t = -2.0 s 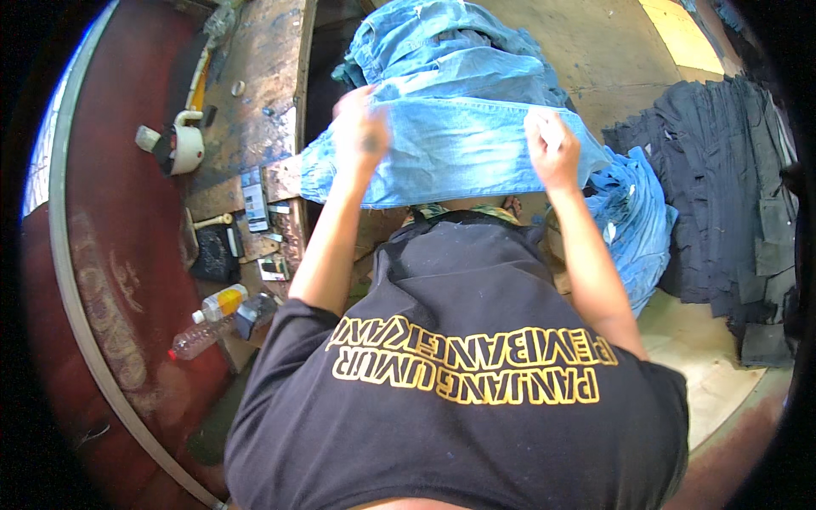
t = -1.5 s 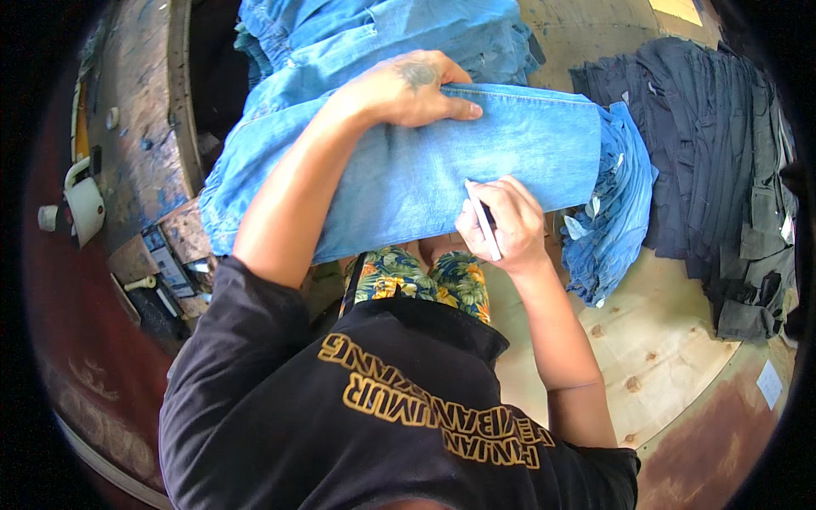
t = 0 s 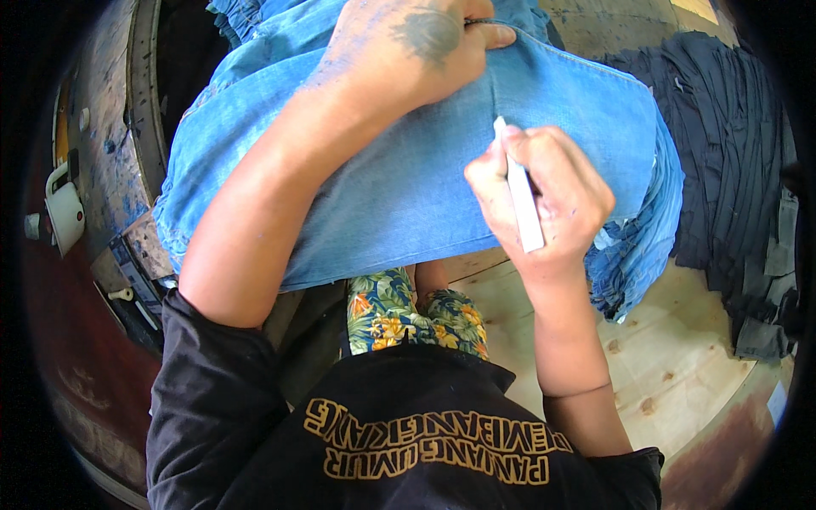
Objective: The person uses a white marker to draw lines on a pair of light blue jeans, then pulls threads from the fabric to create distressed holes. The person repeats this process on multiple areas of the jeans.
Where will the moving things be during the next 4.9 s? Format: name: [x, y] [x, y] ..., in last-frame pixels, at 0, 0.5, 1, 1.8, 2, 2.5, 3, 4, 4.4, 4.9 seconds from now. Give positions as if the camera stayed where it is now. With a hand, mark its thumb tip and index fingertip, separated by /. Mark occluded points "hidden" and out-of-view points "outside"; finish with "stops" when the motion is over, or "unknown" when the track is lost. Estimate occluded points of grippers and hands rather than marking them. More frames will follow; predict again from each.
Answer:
light blue jeans: [414, 172] [418, 172] [418, 173] [422, 172] [420, 173] [414, 172] [442, 150] [385, 180] [402, 179] [401, 176]
white marker-like tool: [520, 189] [524, 192] [529, 211] [523, 237] [524, 217] [512, 234] [666, 139] [474, 148] [482, 246] [488, 168]
left hand: [509, 35]/[483, 37] [509, 35]/[478, 36] [517, 39]/[485, 39] [519, 36]/[489, 36] [513, 32]/[483, 34] [497, 35]/[468, 40] [461, 37]/[396, 58] [469, 39]/[452, 39] [473, 31]/[456, 31] [483, 32]/[461, 34]
right hand: [500, 147]/[516, 169] [505, 140]/[517, 166] [512, 163]/[523, 170] [505, 185]/[519, 205] [508, 171]/[519, 189] [494, 188]/[507, 199] [652, 108]/[655, 76] [458, 107]/[464, 112] [468, 197]/[475, 211] [471, 129]/[478, 136]

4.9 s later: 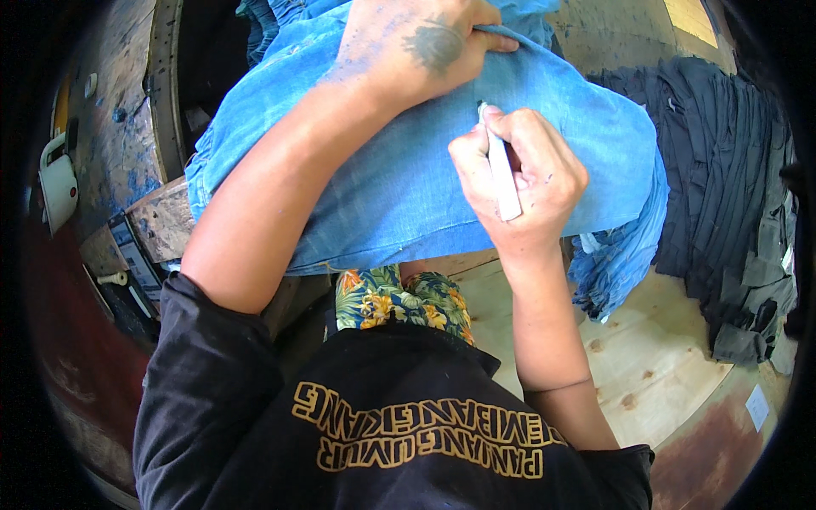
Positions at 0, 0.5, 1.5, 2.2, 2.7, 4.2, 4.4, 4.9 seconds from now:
light blue jeans: [418, 166] [419, 164] [426, 163] [425, 163] [422, 168] [432, 172] [428, 171] [437, 169]
white marker-like tool: [500, 166] [506, 190] [504, 204] [546, 218] [508, 168] [505, 215] [505, 198] [508, 210]
left hand: [504, 47]/[484, 45] [501, 45]/[482, 41] [509, 46]/[483, 42] [465, 102]/[416, 55] [472, 38]/[457, 35] [513, 45]/[492, 34] [504, 40]/[485, 30] [525, 42]/[501, 27]
right hand: [487, 132]/[495, 139] [491, 150]/[499, 156] [494, 164]/[502, 168] [523, 180]/[537, 175] [489, 128]/[494, 124] [494, 166]/[498, 170] [493, 150]/[498, 160] [494, 160]/[506, 170]

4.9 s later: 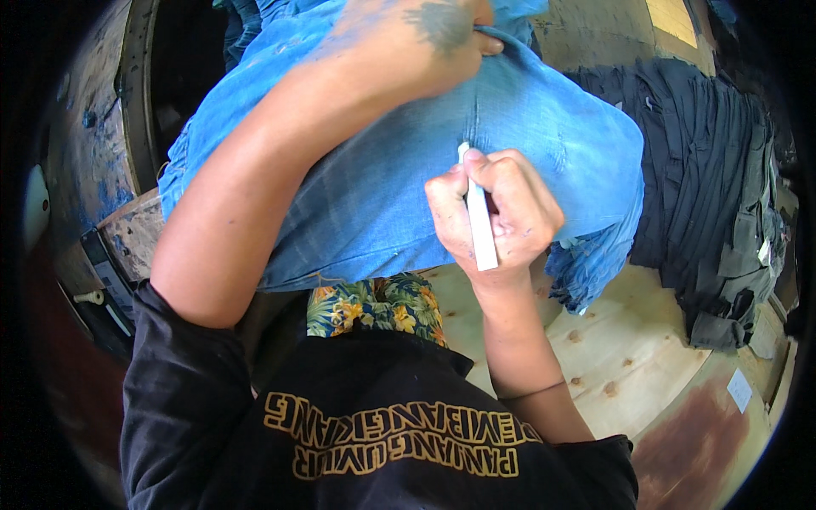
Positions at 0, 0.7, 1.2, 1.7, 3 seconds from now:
light blue jeans: [405, 172] [449, 164] [444, 148] [374, 172] [419, 117]
white marker-like tool: [478, 210] [639, 183] [396, 254] [407, 149] [392, 204]
left hand: [495, 43]/[471, 29] [401, 75]/[378, 34] [384, 66]/[372, 51] [389, 42]/[387, 27] [393, 14]/outside
right hand: [463, 161]/[475, 171] [640, 159]/[651, 136] [375, 215]/[377, 201] [396, 113]/[397, 111] [387, 165]/[386, 163]

